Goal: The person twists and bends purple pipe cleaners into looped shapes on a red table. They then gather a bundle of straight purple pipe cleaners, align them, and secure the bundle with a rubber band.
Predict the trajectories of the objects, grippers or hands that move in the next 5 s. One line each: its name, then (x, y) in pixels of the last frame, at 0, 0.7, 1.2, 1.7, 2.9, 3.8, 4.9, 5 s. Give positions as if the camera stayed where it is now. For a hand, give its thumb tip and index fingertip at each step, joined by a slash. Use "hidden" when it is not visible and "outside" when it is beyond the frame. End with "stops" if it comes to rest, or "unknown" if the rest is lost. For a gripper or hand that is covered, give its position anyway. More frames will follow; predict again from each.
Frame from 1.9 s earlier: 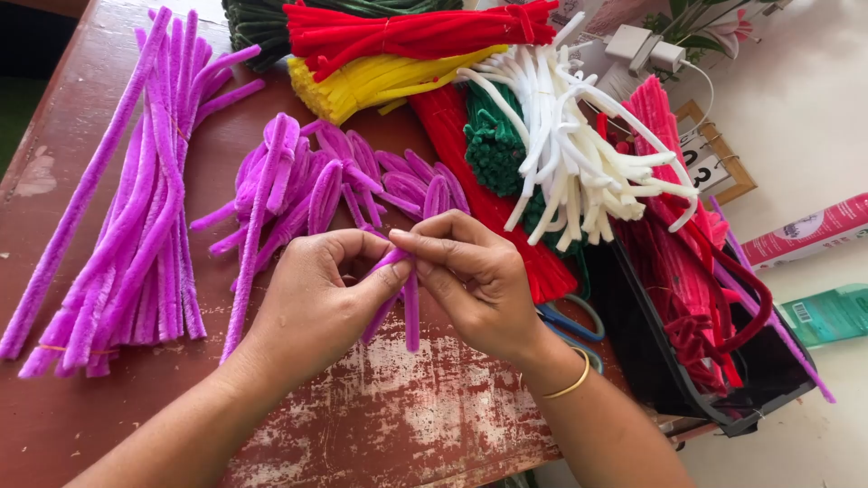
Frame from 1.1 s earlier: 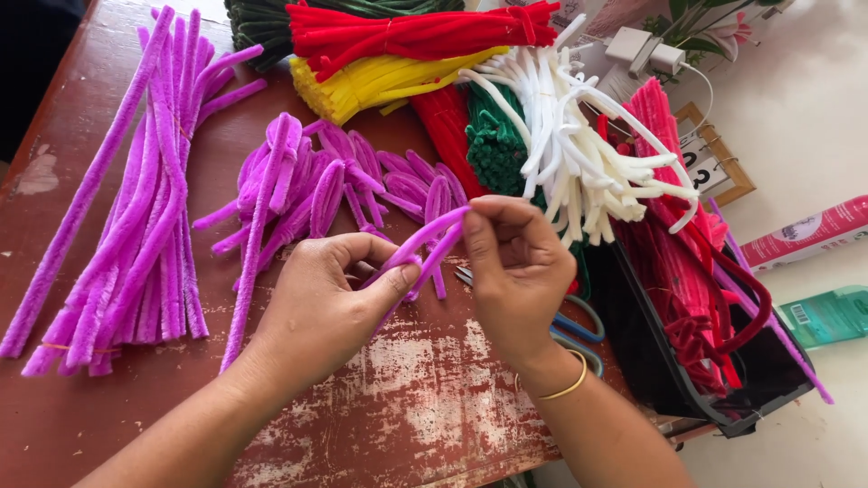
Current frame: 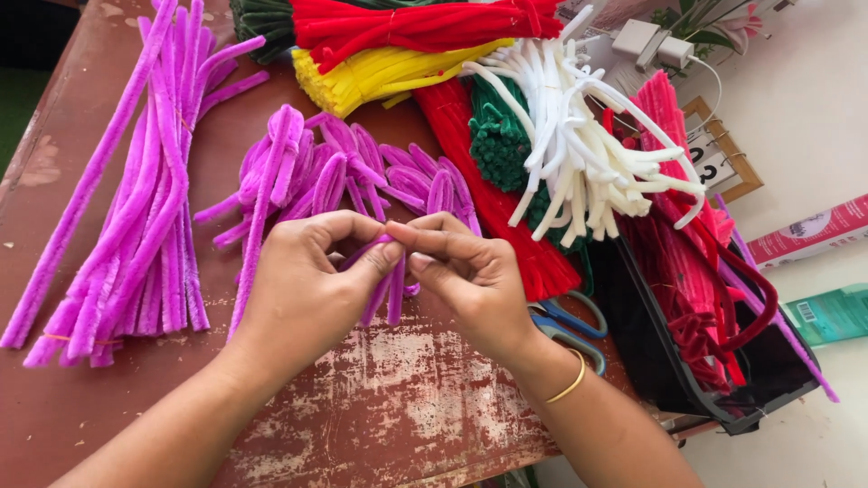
bunch of folded purple pipe cleaners (petal): (384, 271) (380, 252) (382, 259) (254, 157) (75, 66) (388, 251) (361, 234) (361, 240)
long purple pipe cleaner: (254, 233) (254, 233) (254, 233) (226, 345) (253, 163) (391, 334) (495, 219) (504, 214)
left hand: (398, 246)/(408, 246) (383, 214)/(382, 220) (392, 219)/(390, 229) (246, 102)/(241, 114) (49, 15)/(33, 23) (379, 248)/(383, 241) (374, 240)/(398, 193) (381, 242)/(416, 227)
right hand: (409, 259)/(390, 227) (408, 243)/(394, 227) (403, 239)/(400, 185) (246, 221)/(272, 204) (431, 241)/(406, 224) (391, 252)/(399, 203) (615, 161)/(603, 158) (620, 159)/(607, 153)

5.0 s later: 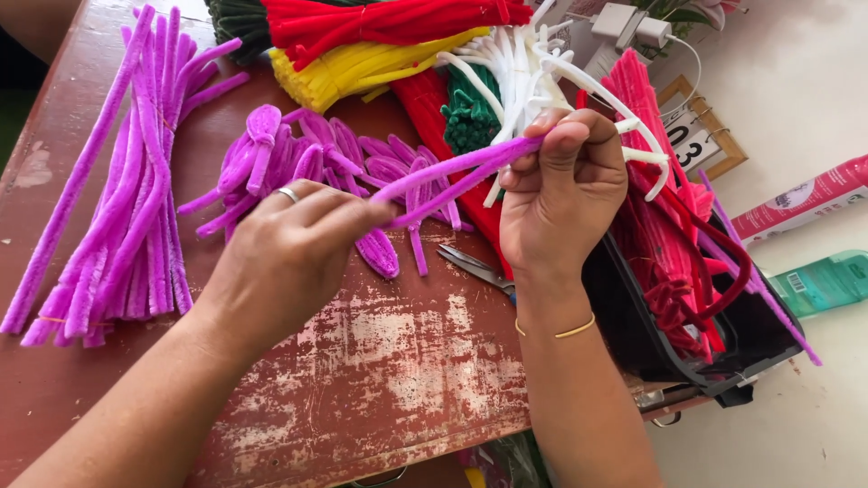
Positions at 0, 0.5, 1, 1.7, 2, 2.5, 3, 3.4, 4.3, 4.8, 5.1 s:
bunch of folded purple pipe cleaners (petal): (339, 225) (339, 254) (364, 299) (318, 266) (315, 298) (312, 306) (344, 232) (338, 252) (334, 229) (330, 214) (336, 205)
long purple pipe cleaner: (448, 180) (460, 194) (410, 133) (361, 210) (369, 246) (387, 244) (366, 228) (387, 259) (188, 254) (334, 267) (361, 184)
left hand: (359, 226)/(391, 210) (380, 257)/(376, 205) (397, 257)/(382, 196) (350, 224)/(349, 217) (367, 263)/(367, 262) (362, 276)/(369, 285) (342, 235)/(348, 223) (371, 264)/(375, 261) (358, 204)/(360, 210) (335, 182)/(326, 182) (348, 185)/(327, 160)
right hand: (570, 131)/(560, 127) (577, 124)/(568, 127) (393, 227)/(388, 222) (358, 247)/(353, 210) (372, 264)/(360, 243) (379, 246)/(369, 246) (376, 228)/(370, 232) (371, 251)/(365, 245) (373, 215)/(385, 223) (347, 239)/(353, 194) (373, 216)/(367, 179)

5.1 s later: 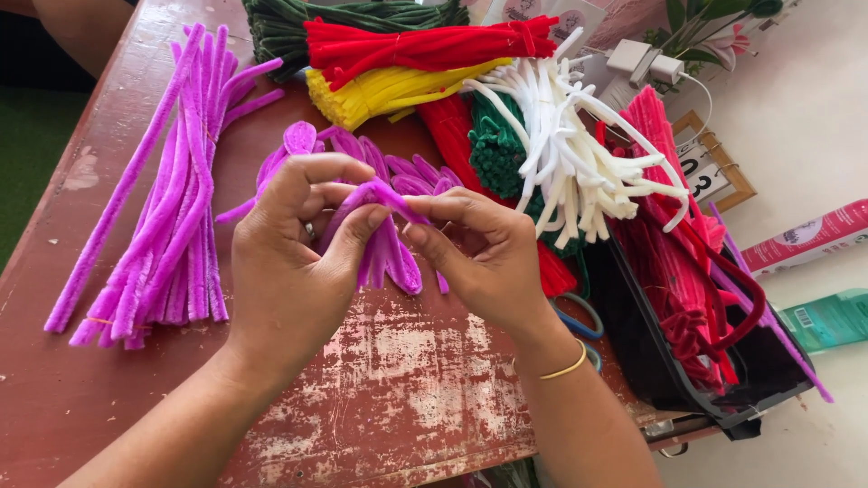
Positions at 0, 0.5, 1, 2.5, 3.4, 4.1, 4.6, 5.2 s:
bunch of folded purple pipe cleaners (petal): (372, 224) (381, 249) (397, 328) (329, 214) (334, 210) (346, 196) (342, 203) (354, 196)
long purple pipe cleaner: (400, 206) (417, 238) (439, 339) (320, 343) (314, 336) (311, 341) (332, 331) (328, 328)
left hand: (385, 205)/(369, 182) (397, 234)/(372, 164) (436, 288)/(422, 196) (379, 209)/(366, 173) (383, 217)/(374, 167) (363, 211)/(379, 152) (364, 221)/(373, 158) (353, 197)/(370, 149)
right hand: (405, 235)/(401, 200) (414, 225)/(410, 207) (426, 274)/(410, 270) (379, 243)/(373, 221) (377, 244)/(374, 221) (381, 238)/(391, 206) (361, 249)/(367, 221) (368, 241)/(376, 212)

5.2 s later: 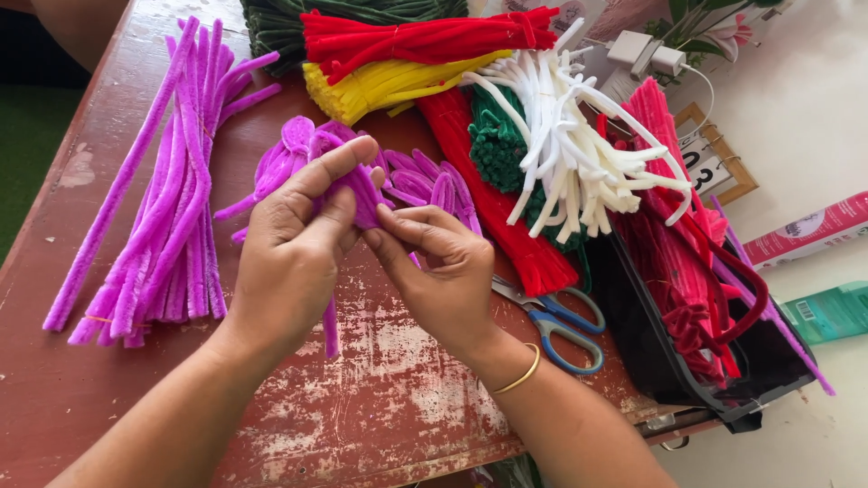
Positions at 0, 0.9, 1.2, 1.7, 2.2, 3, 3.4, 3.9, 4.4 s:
bunch of folded purple pipe cleaners (petal): (355, 190) (347, 187) (385, 155) (375, 166) (365, 172) (337, 190) (334, 204) (364, 212) (336, 255)
long purple pipe cleaner: (330, 323) (321, 235) (342, 227) (346, 151) hidden hidden hidden hidden hidden
left hand: (354, 191)/(371, 143) (371, 217)/(371, 142) (338, 185)/(337, 129) (389, 208)/(381, 195) (392, 212)/(382, 198) (384, 217)/(369, 191) (379, 206)/(366, 181) (353, 182)/(375, 182) (382, 257)/(380, 285)
right hand: (369, 236)/(377, 206) (367, 236)/(371, 213) (412, 203)/(418, 182) (410, 209)/(417, 192) (397, 222)/(405, 196) (387, 226)/(381, 206) (397, 229)/(385, 214) (412, 212)/(400, 191) (383, 246)/(362, 230)

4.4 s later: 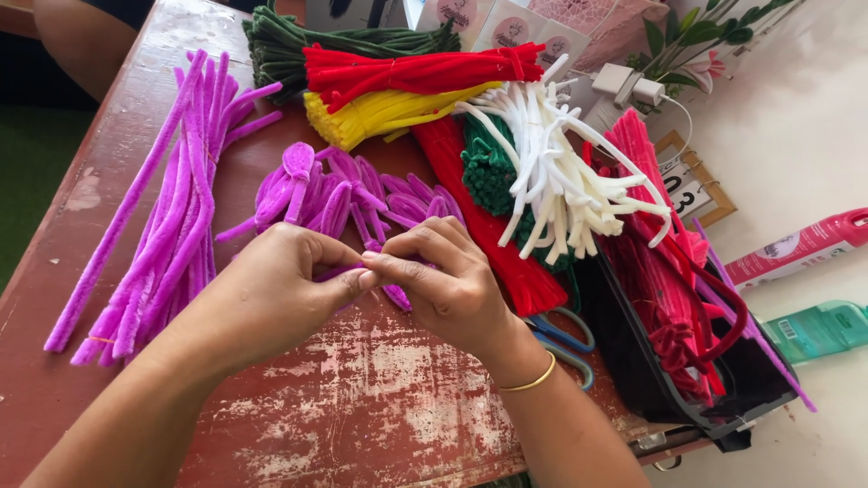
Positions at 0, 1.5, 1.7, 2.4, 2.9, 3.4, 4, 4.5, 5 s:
bunch of folded purple pipe cleaners (petal): (336, 278) (339, 313) (350, 290) (343, 262) (321, 247) (403, 320) (390, 256) (351, 257) (398, 267)
long purple pipe cleaner: hidden hidden hidden (393, 231) (389, 233) (481, 304) (452, 254) (428, 212) hidden
left hand: (380, 280)/(378, 307) (388, 276)/(388, 304) (372, 273)/(380, 313) (370, 249)/(354, 295) (359, 236)/(360, 240) (436, 325)/(418, 356) (383, 286)/(378, 295) (393, 248)/(398, 242) (386, 278)/(379, 296)
right hand: (382, 269)/(362, 254) (391, 252)/(373, 261) (392, 249)/(371, 248) (420, 228)/(416, 214) (413, 241)/(453, 168) (416, 267)/(442, 217) (410, 266)/(429, 286) (412, 261)/(446, 265) (406, 268)/(441, 233)

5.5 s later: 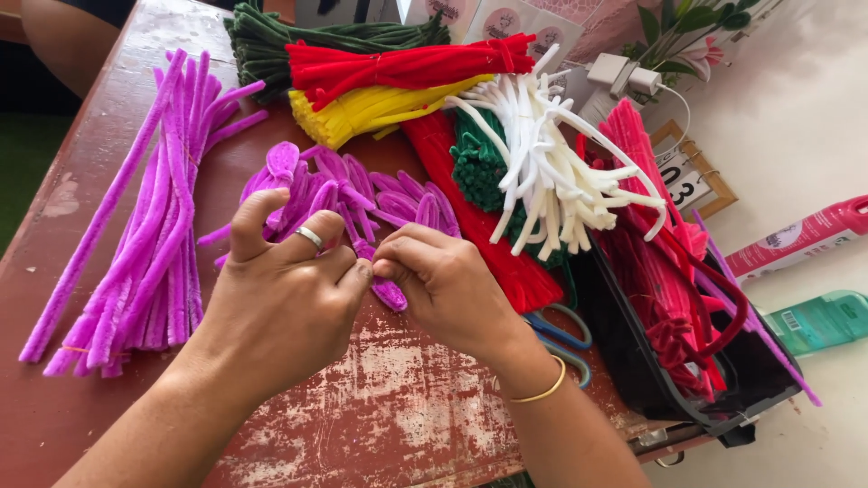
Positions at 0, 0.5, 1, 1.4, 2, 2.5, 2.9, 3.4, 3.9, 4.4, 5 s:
bunch of folded purple pipe cleaners (petal): (362, 253) (370, 261) (324, 312) (363, 184) (382, 252) (389, 243) (387, 248) (402, 247) (390, 244) (391, 247) (401, 243)
long purple pipe cleaner: hidden hidden hidden hidden (373, 341) (360, 335) (371, 337) (390, 336) hidden hidden hidden
left hand: (362, 272)/(350, 291) (344, 278)/(358, 284) (369, 286)/(346, 322) (360, 221)/(317, 179) (383, 315)/(391, 320) (378, 271)/(374, 266) (389, 286)/(376, 268) (409, 302)/(405, 279) (343, 289)/(352, 274) (358, 301)/(363, 313) (401, 294)/(409, 320)
right hand: (375, 261)/(376, 264) (361, 274)/(357, 255) (368, 269)/(370, 271) (404, 215)/(414, 205) (362, 284)/(365, 210) (374, 245)/(394, 220) (384, 224)/(384, 210) (403, 220)/(398, 227) (389, 231)/(388, 234) (395, 245)/(375, 225) (442, 206)/(395, 225)

